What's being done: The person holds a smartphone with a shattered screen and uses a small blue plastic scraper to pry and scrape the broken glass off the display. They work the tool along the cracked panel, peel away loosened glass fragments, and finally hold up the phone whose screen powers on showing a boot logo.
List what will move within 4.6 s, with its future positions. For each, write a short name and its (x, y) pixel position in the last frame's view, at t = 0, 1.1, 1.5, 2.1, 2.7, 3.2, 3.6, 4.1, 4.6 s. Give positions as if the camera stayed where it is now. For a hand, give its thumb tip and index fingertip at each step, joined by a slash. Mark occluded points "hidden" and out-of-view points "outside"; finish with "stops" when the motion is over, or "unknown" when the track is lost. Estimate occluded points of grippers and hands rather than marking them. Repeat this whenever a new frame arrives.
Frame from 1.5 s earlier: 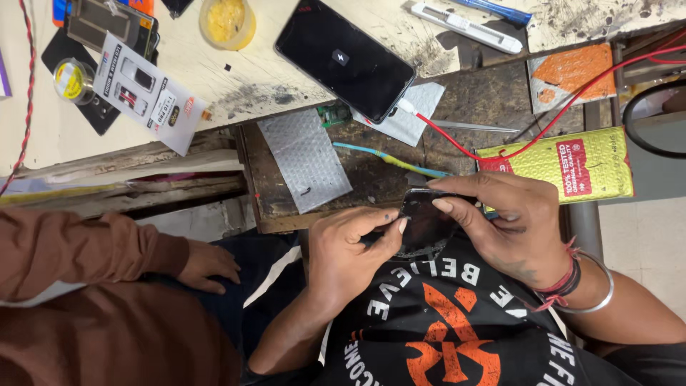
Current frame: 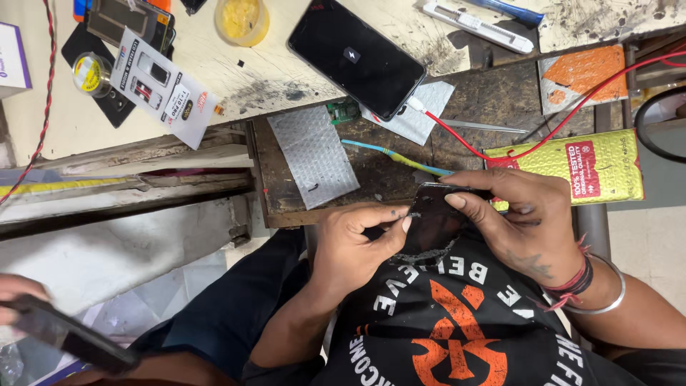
black smartphone with shattered screen: (434, 223) (429, 220) (418, 217) (445, 194) (465, 165) (469, 158) (459, 175) (473, 216) (472, 224)
small thin scraper: (392, 223) (398, 213) (375, 211) (387, 205) (411, 170) hidden hidden hidden hidden
left hand: (405, 223)/(405, 207) (403, 212)/(401, 198) (387, 211)/(384, 201) (403, 200)/(397, 189) (422, 161)/(413, 157) (412, 147)/(403, 149) (415, 161)/(405, 156) (436, 210)/(428, 207) (423, 226)/(412, 225)
right hand: (452, 198)/(453, 180) (451, 191)/(450, 172) (447, 195)/(445, 149) (460, 206)/(478, 211) (479, 163)/(486, 162) (491, 158)/(500, 159) (479, 185)/(485, 187) (492, 227)/(489, 216) (496, 238)/(497, 236)

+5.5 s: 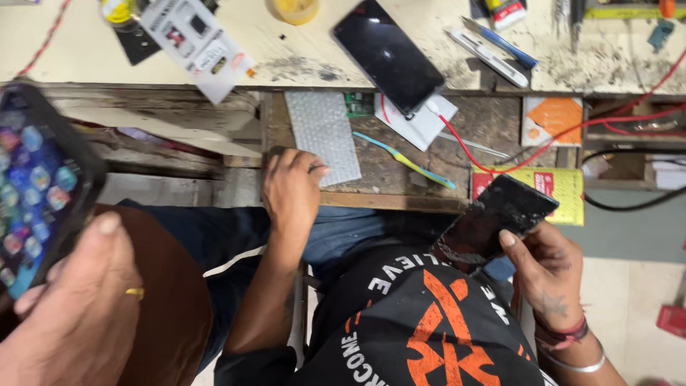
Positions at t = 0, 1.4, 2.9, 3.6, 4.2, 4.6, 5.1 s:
black smartphone with shattered screen: (493, 223) (513, 156) stops
small thin scraper: (316, 167) (379, 187) hidden hidden hidden hidden hidden
left hand: (327, 170)/(318, 162) (382, 189)/(375, 184) (470, 229)/(495, 206) (410, 205)/(420, 196) (387, 202)/(394, 194) (379, 195)/(384, 187) (375, 182)/(372, 176)
right hand: (509, 237)/(507, 226) (453, 203)/(447, 189) (485, 197)/(465, 189) (584, 239)/(568, 234) (579, 247)/(573, 245) (597, 220)/(592, 216) (575, 225)/(575, 223)

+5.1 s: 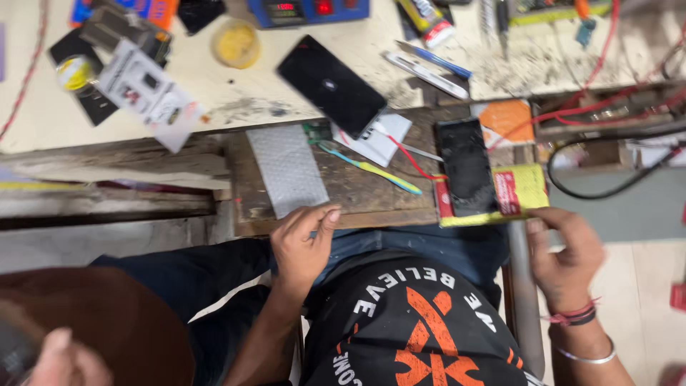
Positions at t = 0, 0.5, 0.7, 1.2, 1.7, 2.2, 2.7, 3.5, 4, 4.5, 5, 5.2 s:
black smartphone with shattered screen: (466, 167) (466, 167) (466, 167) (468, 167) (480, 170) (448, 230) (438, 249) (440, 247) (427, 237) (423, 236) (436, 235) (435, 235)
left hand: (336, 210)/(333, 204) (106, 154)/(29, 136) (224, 159)/(211, 142) (346, 205)/(348, 194) (370, 220)/(371, 209) (424, 238)/(421, 215) (409, 240)/(413, 238) (413, 243)/(416, 236) (389, 233)/(399, 231) (378, 231)/(394, 225) (375, 230)/(385, 210) (376, 232)/(385, 211)
right hand: (540, 224)/(540, 222) (491, 200)/(493, 193) (480, 198)/(488, 188) (458, 216)/(499, 168) (483, 219)/(529, 175) (467, 275)/(515, 245) (456, 254)/(472, 226) (470, 240)/(475, 238) (474, 220)/(481, 222) (466, 241)/(464, 233) (480, 238)/(473, 230) (479, 237)/(472, 229)

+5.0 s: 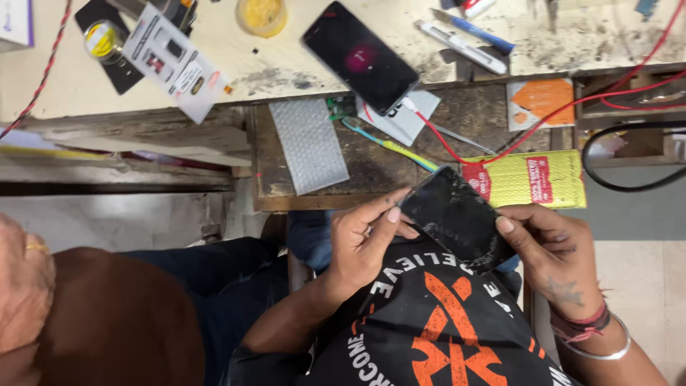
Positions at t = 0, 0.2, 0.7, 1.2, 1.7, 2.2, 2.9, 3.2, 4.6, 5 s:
black smartphone with shattered screen: (459, 220) (458, 219) (456, 220) (460, 219) (433, 215) (411, 197) (397, 199) (390, 208) (403, 215) (416, 210)
left hand: (395, 211)/(406, 191) (396, 213)/(406, 192) (399, 214)/(404, 198) (401, 213)/(406, 196) (376, 204)/(382, 190) (347, 189)/(355, 175) (404, 262)/(409, 187) (409, 271)/(413, 188) (420, 286)/(423, 195) (432, 280)/(439, 217)
right hand: (505, 226)/(497, 216) (503, 224)/(496, 216) (501, 227)/(494, 219) (505, 225)/(502, 217) (495, 202)/(472, 192) (471, 176)/(455, 133) (458, 212)/(438, 207) (443, 221)/(433, 220) (447, 225)/(441, 228) (455, 218)/(453, 205)

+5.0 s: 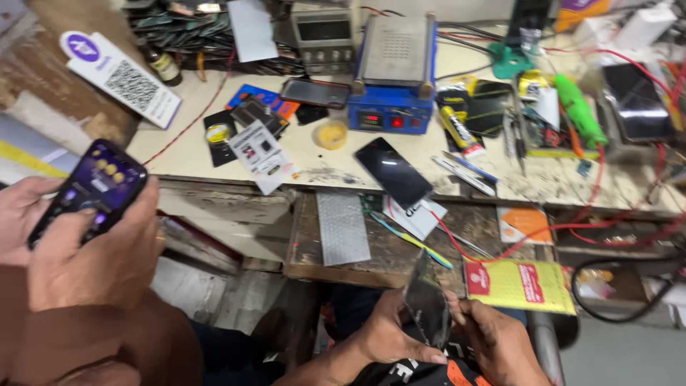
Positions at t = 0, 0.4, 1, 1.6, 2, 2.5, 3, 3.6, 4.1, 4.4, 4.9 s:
black smartphone with shattered screen: (427, 303) (401, 269) (398, 272) (404, 259) (408, 281) (399, 284) (388, 287) (403, 308) (391, 292) (397, 292) (418, 284)
left hand: (441, 363)/(448, 306) (417, 317)/(417, 254) (415, 316)/(415, 256) (415, 304)/(422, 255) (419, 321)/(423, 269) (416, 328)/(419, 261) (412, 335)/(414, 266) (425, 335)/(425, 268) (412, 333)/(411, 268) (416, 338)/(421, 270) (423, 325)/(436, 276)
right hand: (460, 322)/(458, 309) (496, 259)/(477, 243) (433, 281)/(432, 280) (437, 274)/(430, 262) (437, 292)/(434, 276) (437, 295)/(437, 294) (434, 288)/(426, 287) (434, 289)/(430, 296) (445, 287)/(436, 294) (435, 305)/(438, 305) (446, 299)/(444, 293)

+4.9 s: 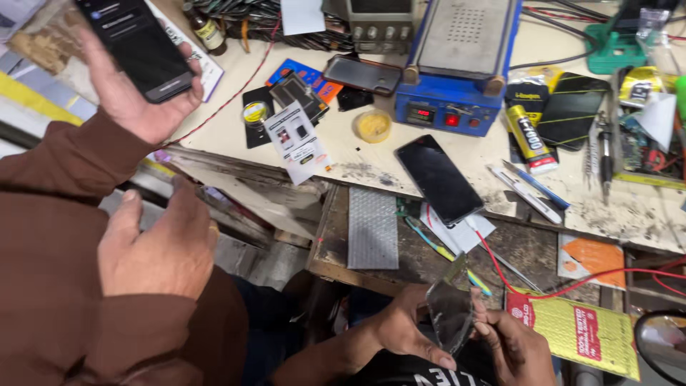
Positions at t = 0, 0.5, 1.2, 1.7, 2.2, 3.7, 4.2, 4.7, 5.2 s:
black smartphone with shattered screen: (450, 309) (457, 298) (456, 306) (418, 272) (418, 268) (415, 310) (428, 311) (426, 312) (439, 310)
left hand: (449, 368)/(473, 313) (457, 362)/(472, 310) (450, 360)/(467, 309) (406, 319)/(455, 269) (416, 324)/(456, 265) (419, 365)/(438, 301) (430, 382)/(465, 317) (431, 371)/(452, 301) (428, 358)/(457, 301)
right hand: (480, 327)/(479, 320) (489, 319)/(486, 314) (482, 320)/(486, 318) (493, 336)/(485, 345) (482, 341)/(479, 339) (469, 338)/(470, 339) (474, 335)/(468, 337) (477, 330)/(477, 343) (469, 343)/(470, 352)

